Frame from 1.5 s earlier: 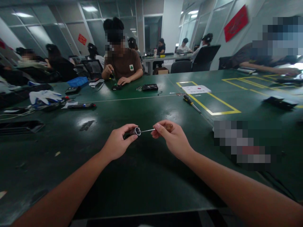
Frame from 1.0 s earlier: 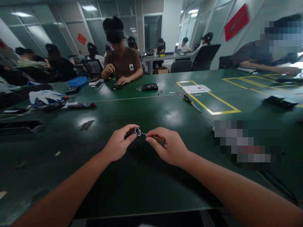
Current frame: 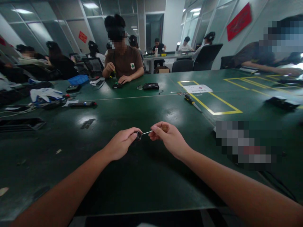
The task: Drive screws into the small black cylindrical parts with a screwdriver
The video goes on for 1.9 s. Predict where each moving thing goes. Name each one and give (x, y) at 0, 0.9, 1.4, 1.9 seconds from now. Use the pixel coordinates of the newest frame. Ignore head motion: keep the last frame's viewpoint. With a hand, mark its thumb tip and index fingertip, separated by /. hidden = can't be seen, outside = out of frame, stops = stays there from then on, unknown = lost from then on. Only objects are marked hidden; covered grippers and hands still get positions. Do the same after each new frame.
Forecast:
small screwdriver with amber handle: (157, 130) (157, 131) (161, 126) (163, 125)
left hand: (138, 134)/(143, 135) (136, 132)/(140, 133) (138, 134)/(136, 139) (149, 136)/(143, 134)
right hand: (151, 127)/(152, 129) (152, 129)/(152, 132) (157, 123)/(157, 126) (158, 123)/(158, 126)

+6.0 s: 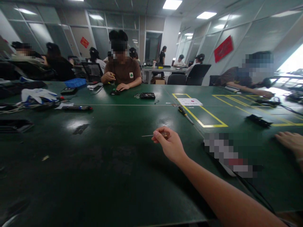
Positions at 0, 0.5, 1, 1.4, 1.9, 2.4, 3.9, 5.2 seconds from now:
small screwdriver with amber handle: (159, 134) (158, 134) (160, 130) (168, 130) (157, 141) (154, 144) (154, 146) (152, 146)
black cylinder with silver rim: hidden hidden hidden (136, 135) (135, 141) stops
right hand: (154, 131)/(153, 134) (153, 132)/(153, 134) (157, 128)/(159, 129) (167, 127)/(165, 128) (153, 143)/(153, 140) (150, 147)/(149, 145) (150, 147)/(149, 147) (149, 148)/(148, 147)

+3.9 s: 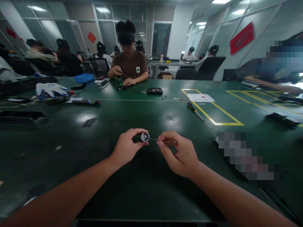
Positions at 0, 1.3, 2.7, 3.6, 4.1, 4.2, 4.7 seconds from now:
small screwdriver with amber handle: (165, 142) (163, 142) (159, 145) (161, 140) (162, 136) (162, 137) (159, 137)
black cylinder with silver rim: (144, 137) (144, 137) (141, 135) (142, 134) (142, 134) (142, 134) (139, 133)
left hand: (147, 142)/(147, 132) (147, 143)/(148, 132) (145, 140)/(144, 130) (143, 139)/(146, 128) (143, 139)/(146, 128) (143, 139)/(146, 128) (141, 137)/(143, 128)
right hand: (160, 143)/(159, 142) (159, 143)/(158, 142) (154, 146)/(148, 143) (157, 141)/(152, 140) (159, 136)/(155, 136) (159, 137)/(155, 136) (155, 138)/(151, 135)

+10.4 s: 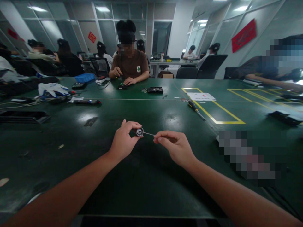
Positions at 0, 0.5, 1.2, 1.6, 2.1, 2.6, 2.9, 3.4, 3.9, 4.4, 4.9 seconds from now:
small screwdriver with amber handle: (159, 136) (160, 140) (160, 135) (159, 134) (160, 135) (161, 134) (161, 135) (160, 141) (159, 141) (162, 134) (164, 132)
black cylinder with silver rim: (139, 132) (142, 136) (142, 137) (142, 137) (141, 136) (142, 136) (142, 137) (142, 136) (141, 137) (138, 135) (146, 144)
left hand: (141, 134)/(141, 128) (143, 138)/(145, 133) (144, 142)/(146, 135) (144, 142)/(146, 135) (144, 141)/(146, 134) (144, 141)/(145, 132) (144, 141)/(146, 133) (144, 140)/(146, 133) (143, 140)/(145, 133) (141, 140)/(144, 130) (144, 147)/(150, 142)
right hand: (157, 138)/(154, 139) (154, 140)/(153, 139) (156, 132)/(155, 132) (157, 131)/(155, 132) (156, 135)/(154, 134) (157, 133)/(156, 134) (156, 136)/(154, 136) (155, 142)/(152, 142) (155, 142)/(152, 142) (159, 135)/(156, 135) (161, 133)/(158, 134)

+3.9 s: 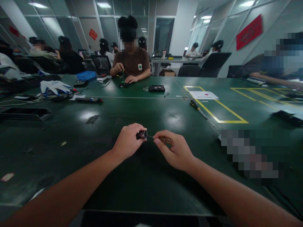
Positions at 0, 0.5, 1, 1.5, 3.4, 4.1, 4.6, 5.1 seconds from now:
small screwdriver with amber handle: (161, 139) (164, 132) (166, 130) (166, 132) (166, 133) (167, 131) (172, 126) (175, 132)
black cylinder with silver rim: (143, 134) (140, 132) (148, 142) (149, 144) hidden hidden hidden hidden
black cylinder with silver rim: hidden hidden hidden hidden hidden hidden (121, 127) (148, 134)
left hand: (145, 138)/(147, 131) (143, 137)/(145, 128) (145, 145)/(152, 140) (154, 146)/(153, 142) unknown
right hand: (157, 139)/(154, 139) (161, 132)/(158, 133) (163, 131)/(160, 131) (162, 132)/(160, 133) (161, 132)/(159, 133) (162, 131)/(160, 131) (166, 125)/(168, 124) (172, 132)/(170, 129)

